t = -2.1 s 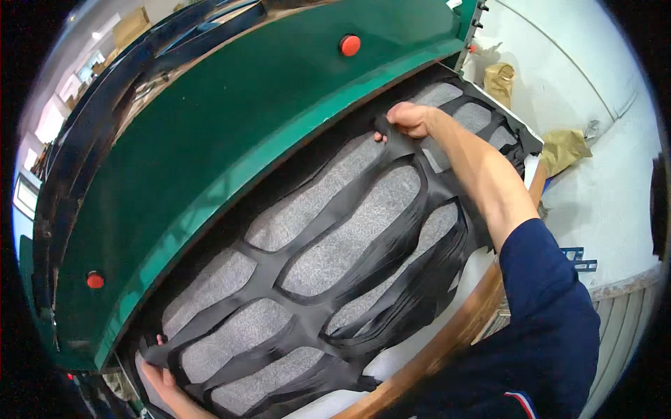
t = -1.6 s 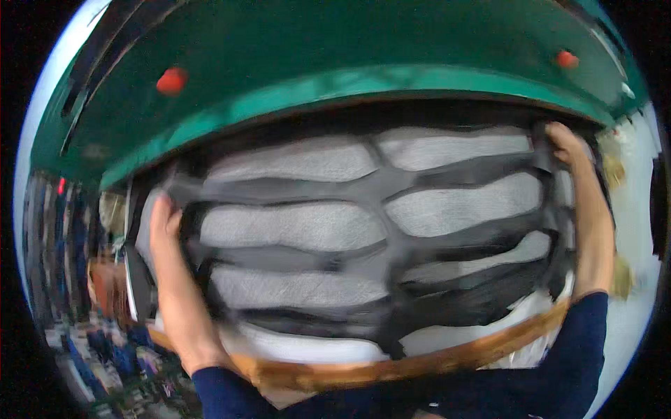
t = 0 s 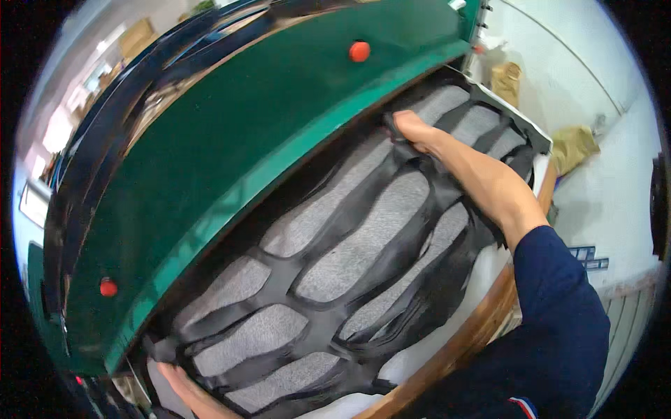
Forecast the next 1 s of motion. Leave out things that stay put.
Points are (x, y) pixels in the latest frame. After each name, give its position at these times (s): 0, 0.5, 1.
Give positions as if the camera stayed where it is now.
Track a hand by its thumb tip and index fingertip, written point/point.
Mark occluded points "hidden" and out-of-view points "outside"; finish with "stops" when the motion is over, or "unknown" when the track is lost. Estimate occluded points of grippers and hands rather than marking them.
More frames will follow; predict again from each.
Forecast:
stack of black leather sheets: (323, 319) (331, 317) (341, 290)
left hand: (194, 342)/(193, 333) (166, 296)/(160, 289) (148, 339)/(155, 334)
right hand: (389, 120)/(386, 129) (388, 122)/(385, 132) (409, 88)/(405, 96)

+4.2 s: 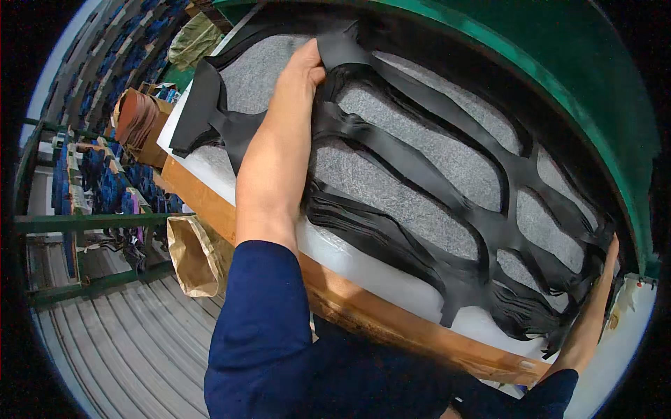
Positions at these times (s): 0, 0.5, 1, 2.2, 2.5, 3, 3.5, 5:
stack of black leather sheets: (467, 209) (473, 214) (474, 202) (483, 197) (482, 216) (473, 204) (489, 203) (493, 265)
left hand: (343, 37)/(350, 38) (332, 31)/(341, 31) (355, 24)/(365, 28) (285, 57)/(296, 61) (261, 89)/(275, 91) (268, 83)/(277, 88) (257, 78)/(275, 67) (210, 186)/(223, 172)
right hand: (619, 227)/(613, 224) (611, 225)/(605, 222) (604, 226)/(598, 221) (604, 272)/(596, 266) (594, 293)/(586, 286) (593, 291)/(585, 284) (592, 286)/(584, 279) (546, 367)/(543, 357)

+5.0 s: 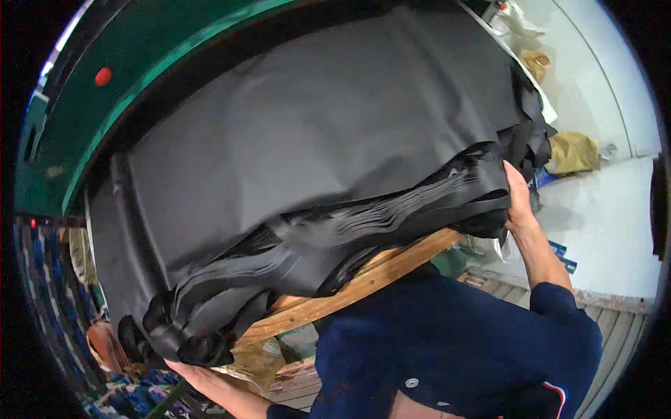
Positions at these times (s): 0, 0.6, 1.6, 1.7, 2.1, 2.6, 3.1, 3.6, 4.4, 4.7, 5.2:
stack of black leather sheets: (315, 178) (345, 170) (436, 135) (431, 136) (413, 136) (430, 121) (419, 123) (372, 134) (370, 115) (346, 142) (347, 152)
left hand: (161, 323)/(162, 310) (151, 317)/(152, 312) (452, 208)/(450, 188) (442, 183)/(436, 169) (449, 163)/(461, 114) (435, 85)/(445, 60) (435, 100)/(439, 88) (448, 120)/(440, 117) (384, 118)/(379, 111) (391, 120)/(386, 116) (428, 144)/(425, 136)
right hand: (504, 163)/(491, 162) (488, 157)/(481, 154) (504, 134)/(492, 139) (502, 140)/(490, 146) (500, 128)/(499, 139) (477, 111)/(464, 96) (435, 121)/(427, 114) (441, 119)/(428, 106) (453, 114)/(442, 103) (443, 121)/(430, 112) (475, 124)/(466, 118)

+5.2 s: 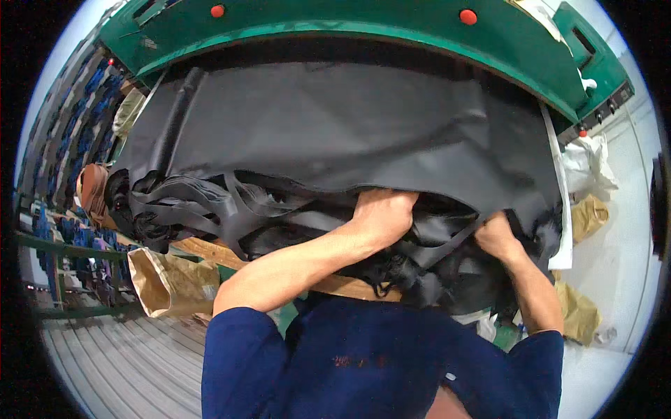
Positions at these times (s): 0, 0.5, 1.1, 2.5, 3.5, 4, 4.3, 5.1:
stack of black leather sheets: (341, 168) (351, 168) (370, 182) (375, 193) (500, 200) (517, 191) (513, 182) (517, 166)
left hand: (406, 200)/(409, 193) (362, 194)/(365, 190) (343, 220)/(350, 204) (397, 265)/(388, 255) (473, 244)/(479, 207) (542, 234)/(538, 198) (525, 212)/(521, 181) (536, 206)/(530, 200)
right hand: (474, 217)/(469, 208) (458, 208)/(457, 205) (461, 235)/(457, 225) (460, 241)/(460, 226) (547, 205)/(543, 196) (546, 219)/(538, 214) (543, 219)/(536, 208) (529, 271)/(524, 269)

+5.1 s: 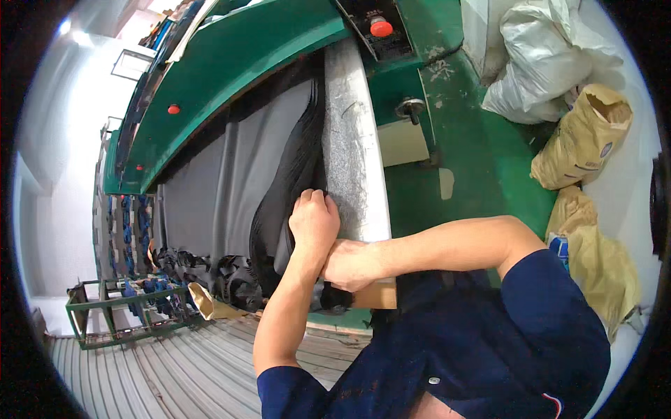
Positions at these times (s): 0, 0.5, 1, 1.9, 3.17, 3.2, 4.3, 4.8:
stack of black leather sheets: (241, 194) (229, 206) (227, 190) (224, 190) (240, 216) (241, 213) (255, 198) (257, 190)
left hand: (328, 198)/(320, 193) (279, 188)/(278, 189) (248, 200)/(247, 200) (261, 203)/(239, 189) (335, 248)/(325, 266) (335, 249)/(325, 264) (338, 240)/(318, 229) (321, 241)/(317, 242)
right hand: (341, 277)/(334, 274) (348, 170)/(328, 155) (306, 111)/(292, 99) (297, 109)/(287, 109) (326, 100)/(310, 104) (329, 102)/(312, 106) (339, 115)/(323, 111) (336, 123)/(325, 116)

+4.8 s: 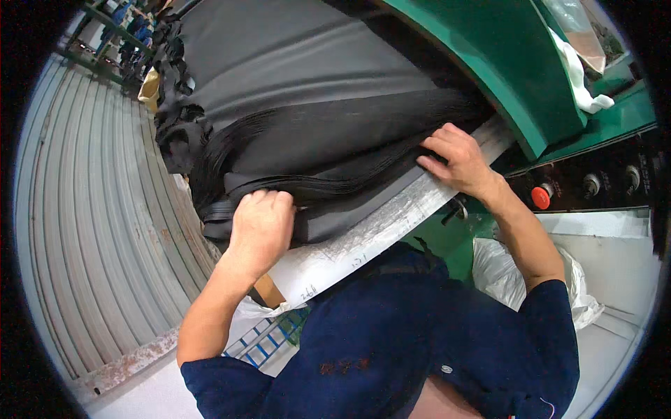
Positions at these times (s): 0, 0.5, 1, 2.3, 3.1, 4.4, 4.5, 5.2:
stack of black leather sheets: (304, 105) (310, 89) (306, 98) (298, 108) (323, 90) (296, 125) (298, 125) (278, 133)
left hand: (290, 214)/(286, 210) (301, 221)/(278, 221) (313, 241)/(295, 224) (257, 197)/(241, 202) (306, 202)/(304, 194) (232, 223)/(223, 179) (241, 229)/(236, 167) (281, 265)/(263, 219)
right hand: (423, 159)/(428, 146) (408, 156)/(408, 152) (414, 173)/(415, 167) (329, 200)/(321, 193) (322, 185)/(324, 180) (361, 197)/(351, 183) (366, 210)/(354, 196) (329, 204)/(320, 194)

